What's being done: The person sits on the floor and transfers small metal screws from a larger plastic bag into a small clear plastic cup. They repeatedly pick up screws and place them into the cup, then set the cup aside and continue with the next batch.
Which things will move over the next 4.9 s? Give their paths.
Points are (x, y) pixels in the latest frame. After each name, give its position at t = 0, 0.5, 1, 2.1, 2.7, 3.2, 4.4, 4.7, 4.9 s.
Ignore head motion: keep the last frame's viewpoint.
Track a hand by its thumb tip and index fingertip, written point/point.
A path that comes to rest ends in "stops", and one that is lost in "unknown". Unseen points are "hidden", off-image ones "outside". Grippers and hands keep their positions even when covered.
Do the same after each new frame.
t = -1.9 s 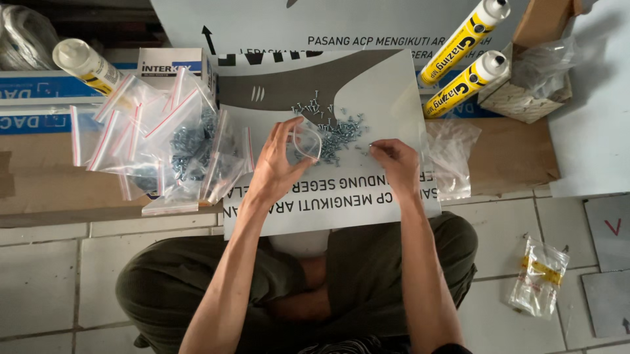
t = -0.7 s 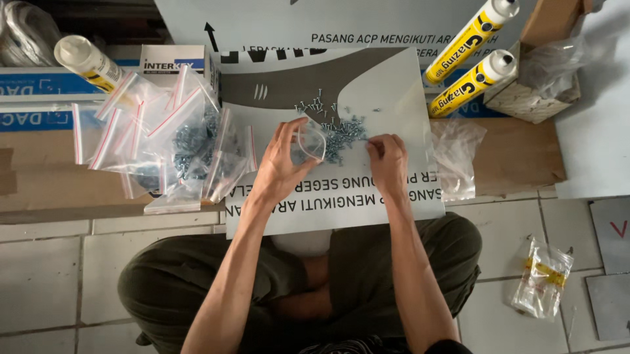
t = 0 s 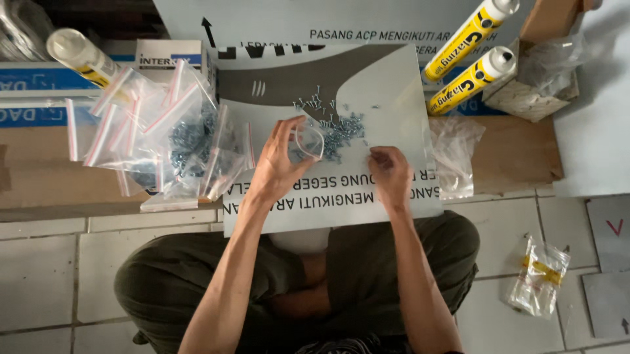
left hand: (315, 161)/(303, 116) (314, 162)/(303, 118) (315, 162)/(302, 120) (315, 159)/(303, 120) (319, 147)/(300, 114) (313, 156)/(291, 119) stops
right hand: (370, 158)/(372, 152) (347, 133)/(345, 125) (380, 122)/(382, 116) (347, 139)/(338, 126) (363, 136)/(363, 133) (367, 151)/(369, 146) (305, 126)/(305, 115) (303, 124)/(304, 116) (300, 130)/(304, 115)

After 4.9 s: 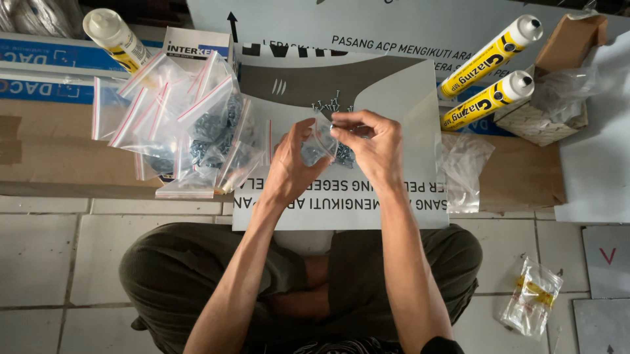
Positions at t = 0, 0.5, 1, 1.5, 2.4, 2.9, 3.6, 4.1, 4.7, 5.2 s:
right hand: (326, 131)/(331, 117) (399, 129)/(402, 121) (368, 150)/(371, 145) (339, 135)/(341, 128) (372, 132)/(374, 112) (384, 143)/(386, 146) (361, 122)/(357, 115) (379, 112)/(381, 107) (377, 126)/(379, 123) (347, 108)/(337, 92)

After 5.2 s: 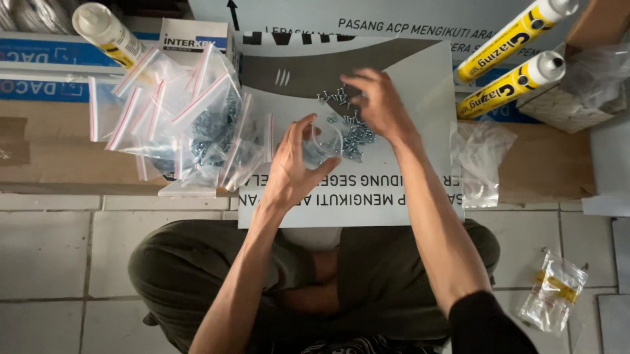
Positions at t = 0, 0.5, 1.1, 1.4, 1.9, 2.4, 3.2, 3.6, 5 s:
right hand: (353, 99)/(342, 82) (344, 113)/(346, 111) (372, 118)/(370, 115) (358, 129)/(354, 128) (341, 132)/(341, 128) (332, 132)/(332, 123) (383, 131)/(382, 122) (379, 123)/(384, 115) (380, 131)/(384, 133)

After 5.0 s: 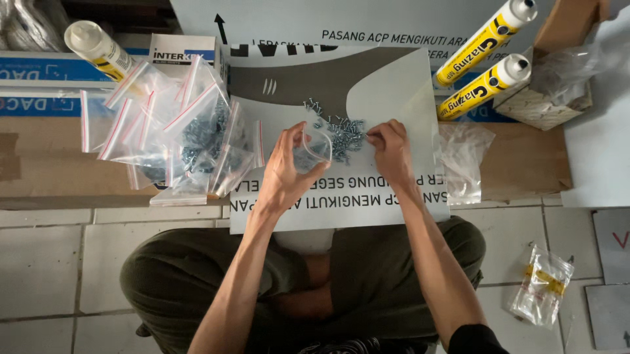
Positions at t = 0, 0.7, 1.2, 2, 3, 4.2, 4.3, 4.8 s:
small clear zip bag with screws: (313, 148) (311, 150) (312, 158) (314, 163) (214, 106) stops
small clear zip bag with red strip: hidden hidden hidden hidden (462, 162) (363, 177) (359, 197) (351, 191)
left hand: (327, 168)/(304, 126) (329, 169)/(304, 125) (303, 149)/(304, 148) (301, 151)/(302, 159) (138, 72)/(134, 81) (362, 178)/(351, 175) (362, 177)/(350, 173) (358, 194)/(346, 180)
right hand: (366, 135)/(369, 136) (315, 139)/(317, 121) (327, 154)/(327, 148) (330, 153)/(334, 156) (451, 169)/(456, 159) (387, 179)/(405, 166) (348, 213)/(361, 189) (346, 197)/(356, 188)

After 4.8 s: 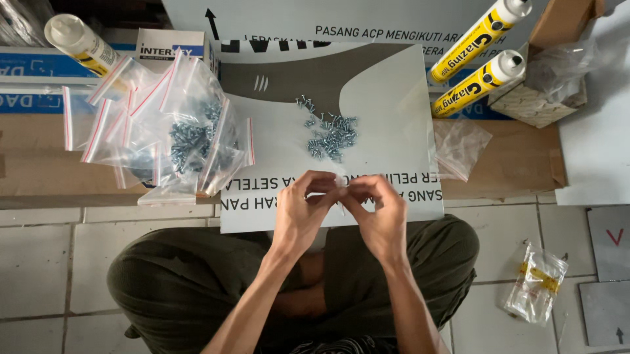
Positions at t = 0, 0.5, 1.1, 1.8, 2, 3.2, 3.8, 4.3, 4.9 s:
small clear zip bag with red strip: (341, 189) (342, 194) (337, 193) (300, 171) (301, 168) (308, 164) (301, 164) (305, 162) (309, 160)
left hand: (348, 191)/(336, 177) (337, 201)/(337, 180) (327, 203)/(339, 180) (304, 178)/(292, 138) (304, 176)/(293, 137) (318, 175)/(311, 135) (308, 174)/(299, 138) (310, 176)/(304, 136) (315, 172)/(309, 133)
right hand: (336, 194)/(346, 185) (353, 195)/(351, 192) (328, 202)/(333, 187) (357, 146)/(356, 142) (364, 148)/(363, 143) (348, 146)/(341, 138) (362, 146)/(362, 143) (359, 143)/(361, 138) (317, 150)/(316, 141)

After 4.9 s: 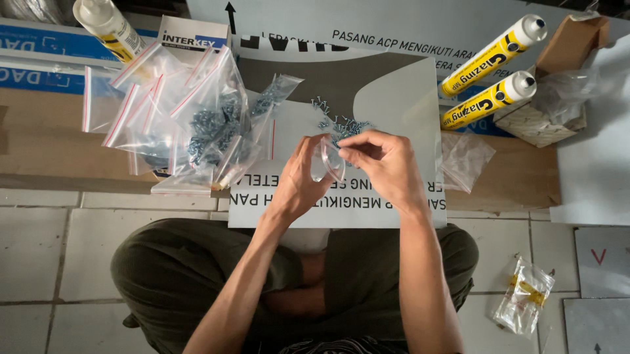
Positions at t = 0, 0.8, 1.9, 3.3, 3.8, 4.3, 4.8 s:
small clear zip bag with red strip: (327, 161) (328, 161) (300, 155) (320, 136) (320, 133) (319, 130) (325, 128)
left hand: (330, 174)/(329, 135) (333, 174)/(332, 136) (312, 164)/(299, 128) (327, 148)/(321, 108) (328, 145)/(319, 105) (326, 142)/(318, 101) (330, 141)/(324, 100)
right hand: (339, 152)/(339, 144) (342, 149)/(342, 138) (362, 161)/(366, 161) (368, 150)/(369, 143) (356, 153)/(360, 148) (374, 132)/(371, 125) (386, 117)/(386, 114)

